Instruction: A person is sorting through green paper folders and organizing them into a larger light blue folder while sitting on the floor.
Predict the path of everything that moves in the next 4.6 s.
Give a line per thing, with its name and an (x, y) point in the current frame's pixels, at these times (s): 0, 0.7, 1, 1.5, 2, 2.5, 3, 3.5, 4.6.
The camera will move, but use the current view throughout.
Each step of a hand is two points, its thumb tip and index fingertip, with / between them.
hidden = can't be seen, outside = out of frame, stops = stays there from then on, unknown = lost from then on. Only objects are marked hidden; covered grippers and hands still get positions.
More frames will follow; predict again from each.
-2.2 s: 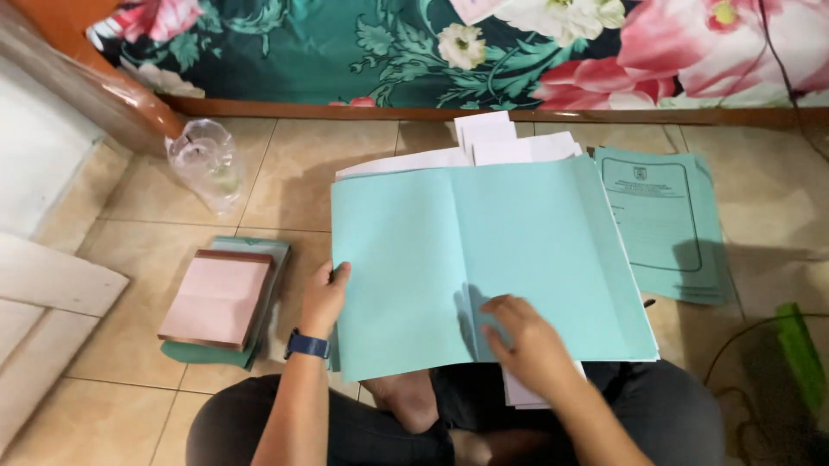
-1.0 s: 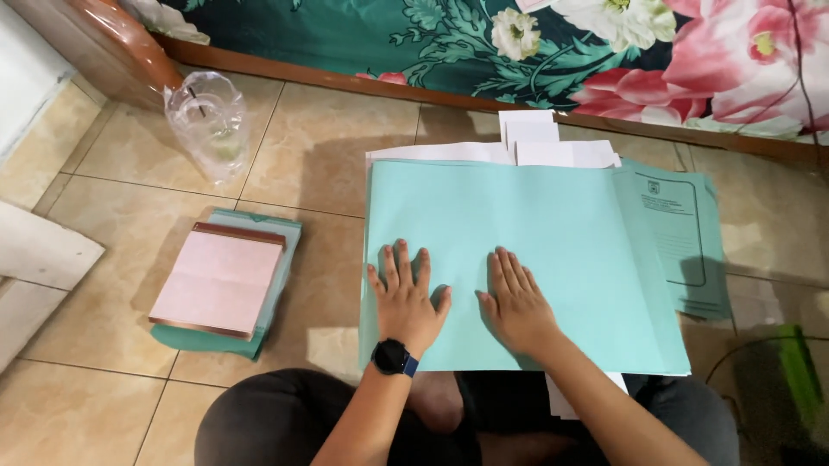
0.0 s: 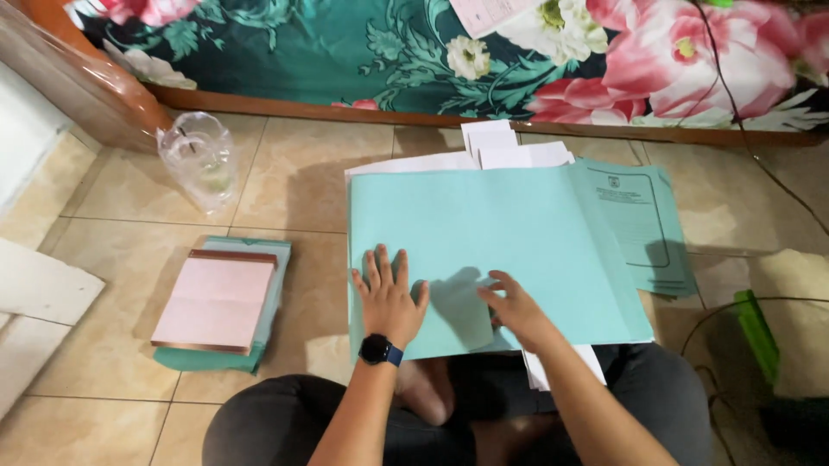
green paper folder: (482, 259) (502, 231) (518, 265) (655, 208) (636, 221) (634, 217) (635, 214) (638, 224) (638, 224)
green paper folder: hidden (353, 277) (353, 277) (353, 277) (353, 277) (353, 277) (353, 277) (353, 277) (516, 268)
left hand: (425, 285)/(398, 252) (452, 309)/(439, 288) (520, 340)/(503, 317) (604, 272)/(591, 244) (583, 258)/(566, 230) (584, 258)/(566, 230) (579, 259)/(568, 225) (584, 258)/(568, 229) (605, 358)/(589, 321)
right hand: (481, 291)/(488, 276) (497, 333)/(468, 329) (582, 338)/(564, 331) (685, 269)/(672, 277) (685, 259)/(691, 272) (670, 255)/(685, 243) (642, 221)/(656, 209) (625, 256)/(622, 247) (647, 282)/(637, 282)

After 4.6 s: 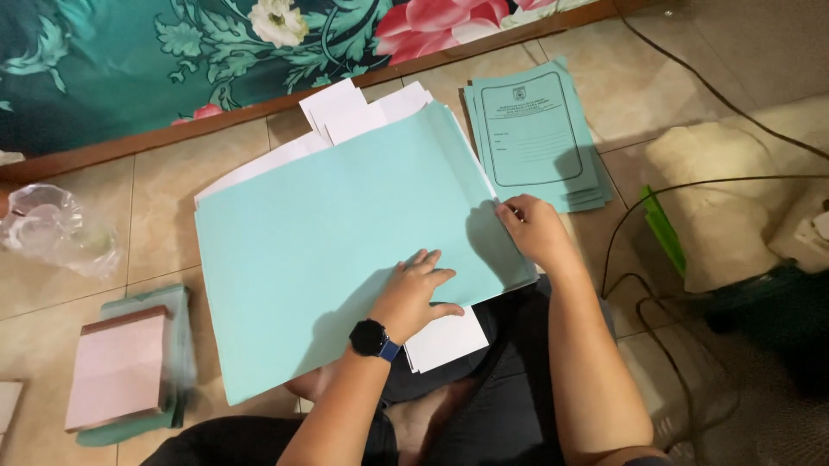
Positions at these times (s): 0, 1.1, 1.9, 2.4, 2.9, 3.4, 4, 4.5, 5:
green paper folder: (360, 246) (325, 253) (326, 258) (315, 261) (335, 255) (342, 220) (324, 278) (315, 286) (315, 282)
left hand: (463, 313)/(453, 274) (429, 286)/(424, 271) (403, 224)/(392, 191) (401, 222)/(391, 190) (395, 222)/(393, 192) (354, 213)/(352, 187) (288, 278)/(268, 244) (288, 283)/(279, 252) (316, 286)/(292, 255)
right hand: (503, 214)/(501, 215) (451, 272)/(442, 229) (391, 161)/(383, 129) (455, 316)/(441, 278) (441, 274)/(453, 237) (423, 328)/(408, 284) (373, 328)/(370, 280) (338, 202)/(342, 170) (388, 352)/(386, 302)

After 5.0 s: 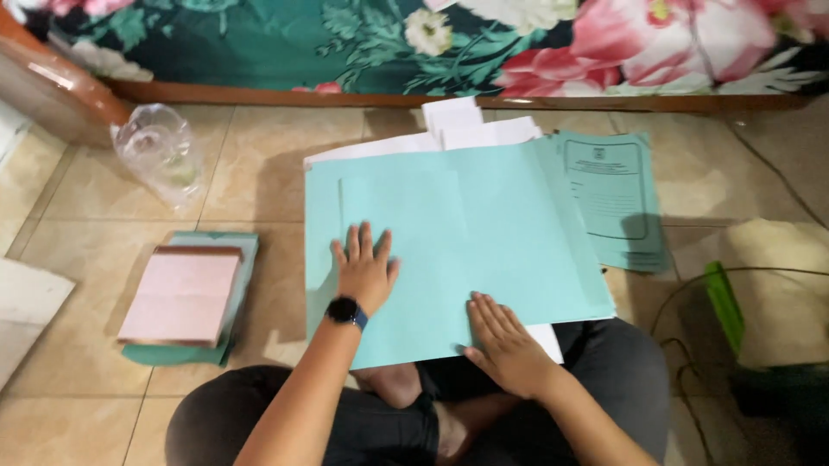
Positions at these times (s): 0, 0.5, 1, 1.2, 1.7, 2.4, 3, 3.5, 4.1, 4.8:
green paper folder: (421, 265) (412, 237) (553, 218) (614, 203) (613, 194) (602, 197) (609, 208) stops
green paper folder: (531, 233) (531, 233) (531, 233) (531, 233) (531, 233) (531, 233) (455, 249) (453, 251) (443, 242) (417, 244)
left hand: (405, 272)/(390, 238) (399, 298)/(397, 309) (517, 270)/(518, 266) (539, 239)/(523, 226) (588, 226)/(581, 199) (581, 230)/(573, 202) (574, 314)/(563, 266) (567, 316)/(565, 295) (552, 303)/(552, 303) (525, 252)/(518, 221)
right hand: (469, 349)/(473, 303) (546, 271)/(517, 290) (591, 275)/(586, 270) (651, 256)/(657, 256) (648, 231)/(649, 255) (623, 221)/(649, 212) (598, 286)/(592, 273) (598, 272)/(601, 274) (560, 301)/(575, 266) (531, 252)/(526, 225)

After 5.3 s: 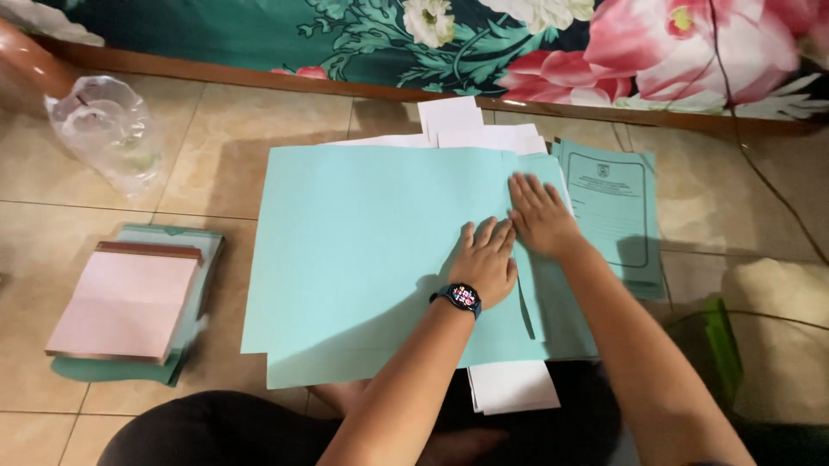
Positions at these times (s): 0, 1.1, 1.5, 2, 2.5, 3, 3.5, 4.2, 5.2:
green paper folder: (402, 249) (403, 244) (410, 249) (441, 238) (409, 264) (421, 262) (418, 261) (415, 262) (410, 250)
left hand: (512, 259)/(512, 228) (516, 258)/(517, 231) (535, 254)/(530, 247) (426, 248)/(425, 231) (383, 274)/(367, 236) (377, 277)/(368, 242) (382, 276)/(367, 238) (446, 364)/(433, 304) (411, 301)/(419, 267)
right hand: (516, 212)/(513, 181) (537, 306)/(552, 303) (552, 315)/(552, 292) (577, 346)/(585, 295) (459, 342)/(470, 298) (443, 186)/(459, 157) (450, 367)/(479, 322) (496, 289)/(483, 288) (487, 295)/(472, 317)

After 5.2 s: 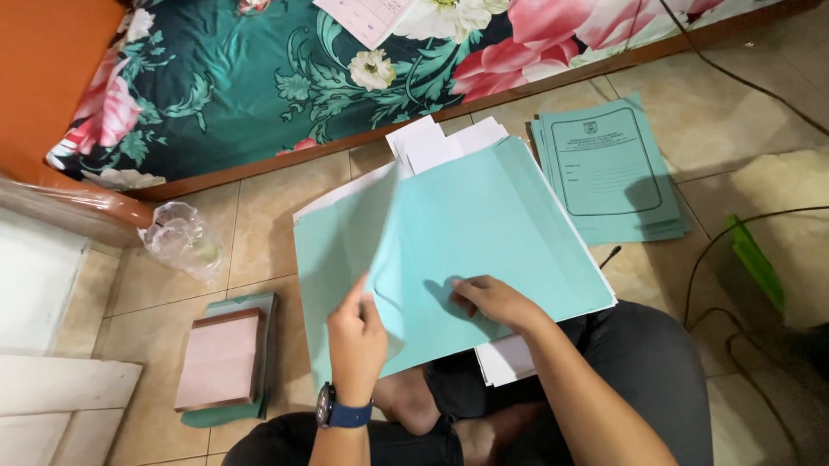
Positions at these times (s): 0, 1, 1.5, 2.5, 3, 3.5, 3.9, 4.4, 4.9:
green paper folder: (386, 265) (599, 168) (590, 181) (605, 177) stops
green paper folder: (460, 252) (460, 252) (460, 252) (430, 270) (433, 270) (429, 267) (409, 276) (399, 275) (418, 277)
left hand: (369, 302)/(372, 274) (565, 203)/(556, 186) (586, 214)/(583, 197) (534, 294)/(525, 266) (528, 290)/(519, 271) (527, 249)/(517, 219) (512, 253)/(503, 225) (501, 252)/(500, 223) (501, 253)/(501, 224)
right hand: (456, 283)/(456, 306) (668, 197)/(687, 194) (646, 200)/(674, 200) (547, 269)/(572, 269) (558, 266)/(567, 255) (556, 279)/(543, 269) (518, 216)/(499, 192) (542, 292)/(529, 255) (552, 291)/(564, 293)

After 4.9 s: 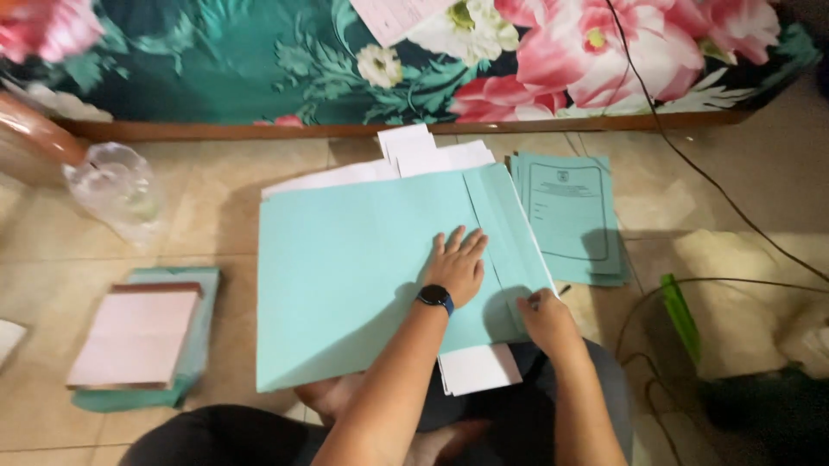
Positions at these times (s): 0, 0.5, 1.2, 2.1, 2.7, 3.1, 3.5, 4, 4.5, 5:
green paper folder: (395, 272) (418, 250) (338, 292) (335, 284) (355, 265) (481, 249) (589, 192) (567, 208) (575, 204) (575, 204)
green paper folder: hidden (457, 250) (457, 250) (457, 250) (457, 250) (457, 250) (457, 250) (457, 250) (411, 259) (396, 264)
left hand: (477, 263)/(480, 236) (444, 260)/(436, 244) (325, 316)/(303, 282) (321, 311)/(298, 279) (348, 343)/(353, 325) (492, 289)/(490, 291) (528, 206)/(516, 183) (533, 214)/(525, 193) (505, 264)/(495, 234) (495, 278)/(495, 246)
right hand: (518, 306)/(528, 310) (474, 346)/(458, 304) (391, 314)/(390, 278) (387, 336)/(408, 300) (432, 308)/(408, 299) (530, 303)/(522, 292) (630, 238)/(646, 245) (615, 249)/(621, 266) (529, 290)/(551, 266) (516, 298)/(515, 281)

